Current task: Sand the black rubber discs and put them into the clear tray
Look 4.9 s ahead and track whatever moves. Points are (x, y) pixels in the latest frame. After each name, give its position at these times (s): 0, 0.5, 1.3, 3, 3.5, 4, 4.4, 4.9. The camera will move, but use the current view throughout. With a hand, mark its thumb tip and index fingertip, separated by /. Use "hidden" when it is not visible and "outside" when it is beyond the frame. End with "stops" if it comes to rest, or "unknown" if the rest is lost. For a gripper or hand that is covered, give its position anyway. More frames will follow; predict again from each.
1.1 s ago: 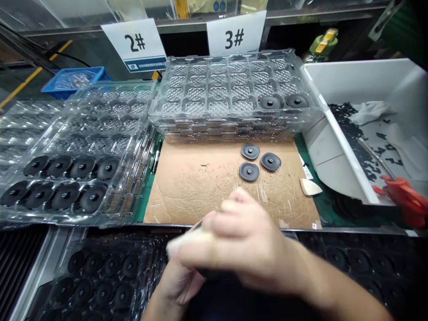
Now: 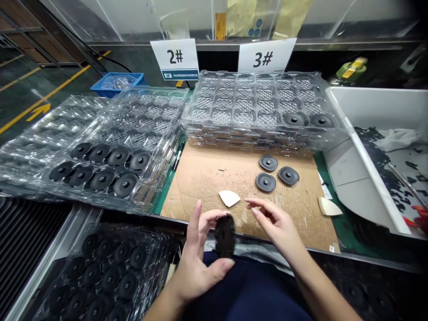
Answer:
black rubber disc: (225, 236) (232, 260) outside hidden hidden hidden hidden hidden
black rubber disc: hidden hidden outside outside outside outside (211, 219) (189, 211)
left hand: (228, 261)/(197, 203) (243, 285)/(202, 214) outside/(261, 291) unknown
right hand: (253, 210)/(246, 202) (249, 267)/(237, 246) outside (307, 244)/(299, 239) outside (420, 76)/outside (199, 241)/(207, 195) (226, 203)/(225, 188)

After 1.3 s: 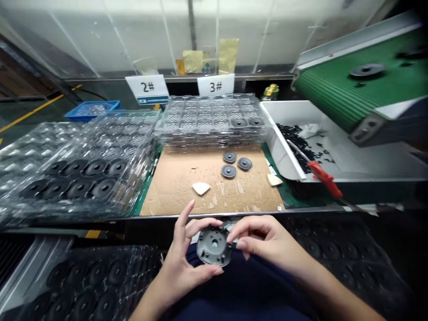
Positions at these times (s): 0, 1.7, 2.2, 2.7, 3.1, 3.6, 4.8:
black rubber disc: (366, 70) (366, 70) (346, 70) (294, 77) (184, 205) (165, 201) (195, 191)
right hand: (234, 248)/(226, 242) (259, 207)/(255, 206) (323, 71)/(331, 64) (270, 92)/(283, 61) (173, 219)/(177, 183) (198, 192)/(196, 181) (197, 185)/(185, 181)

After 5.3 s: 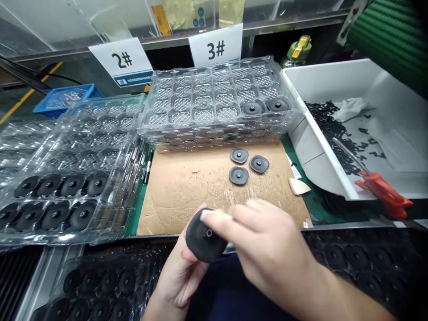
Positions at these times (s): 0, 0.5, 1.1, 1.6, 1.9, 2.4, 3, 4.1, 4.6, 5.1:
cream wedge-shaped sanding sponge: (213, 217) (209, 201) (212, 193) (159, 228) (200, 218) (204, 278) (207, 224) (166, 233) (186, 208) (194, 211)
black rubber disc: (207, 235) (208, 265) (189, 251) (178, 245) (172, 237) (171, 236) (184, 232) (193, 219) (194, 248) (192, 242)
left hand: (201, 242)/(202, 213) (196, 256)/(218, 236) (167, 253)/(184, 222) (151, 253)/(169, 217) (145, 256)/(162, 216) (164, 252)/(162, 216) (184, 244)/(179, 211) (183, 233)/(190, 211) (174, 249)/(194, 217) unknown
right hand: (226, 239)/(206, 233) (212, 208)/(199, 203) (215, 199)/(209, 191) (181, 219)/(161, 209) (206, 216)/(195, 208) (206, 258)/(189, 251) (216, 233)/(191, 225) (194, 243)/(174, 228) (201, 214)/(182, 211) (207, 224)/(188, 213)

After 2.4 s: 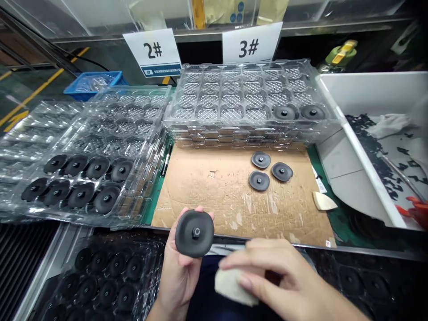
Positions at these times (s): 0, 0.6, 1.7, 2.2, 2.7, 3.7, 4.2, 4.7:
cream wedge-shaped sanding sponge: (234, 285) (241, 229) (202, 232) (219, 208) (225, 212) (244, 211) (198, 254) (229, 204)
black rubber disc: (195, 234) (211, 232) (219, 219) (220, 248) (217, 243) (213, 234) (215, 229) (221, 248)
left hand: (195, 251)/(188, 213) (216, 246)/(205, 209) (213, 234)/(217, 211) (209, 250)/(221, 218) unknown
right hand: (237, 264)/(219, 254) (252, 241)/(229, 229) (233, 248)/(212, 229) (238, 218)/(217, 212) (243, 229)/(224, 214) (247, 223)/(236, 204) (229, 264)/(208, 243) (248, 216)/(226, 208)

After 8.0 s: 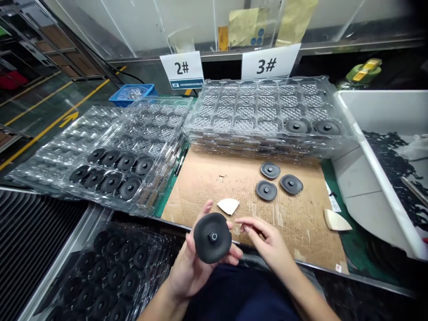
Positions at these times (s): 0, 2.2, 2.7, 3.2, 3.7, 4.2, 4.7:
left hand: (193, 239)/(208, 206) outside (159, 248)/(165, 245) (248, 159)/(255, 162) (250, 162)/(254, 165) (249, 157)/(253, 161) unknown

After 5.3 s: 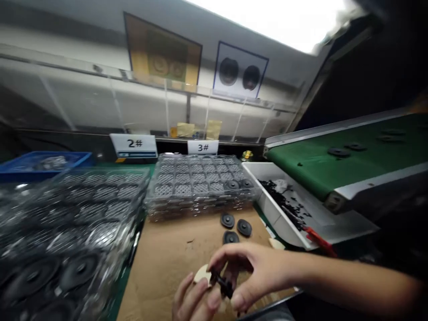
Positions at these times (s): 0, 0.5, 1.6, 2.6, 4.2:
cream wedge-shaped sanding sponge: (203, 275) (203, 275) (203, 275) (198, 305) (252, 275)
black rubber disc: (221, 284) (245, 317) (220, 292) (172, 298) (269, 296)
right hand: (236, 314)/(210, 273) (242, 300)/outside (241, 319)/(227, 265) (205, 298)/(197, 294) (265, 275)/(256, 279)

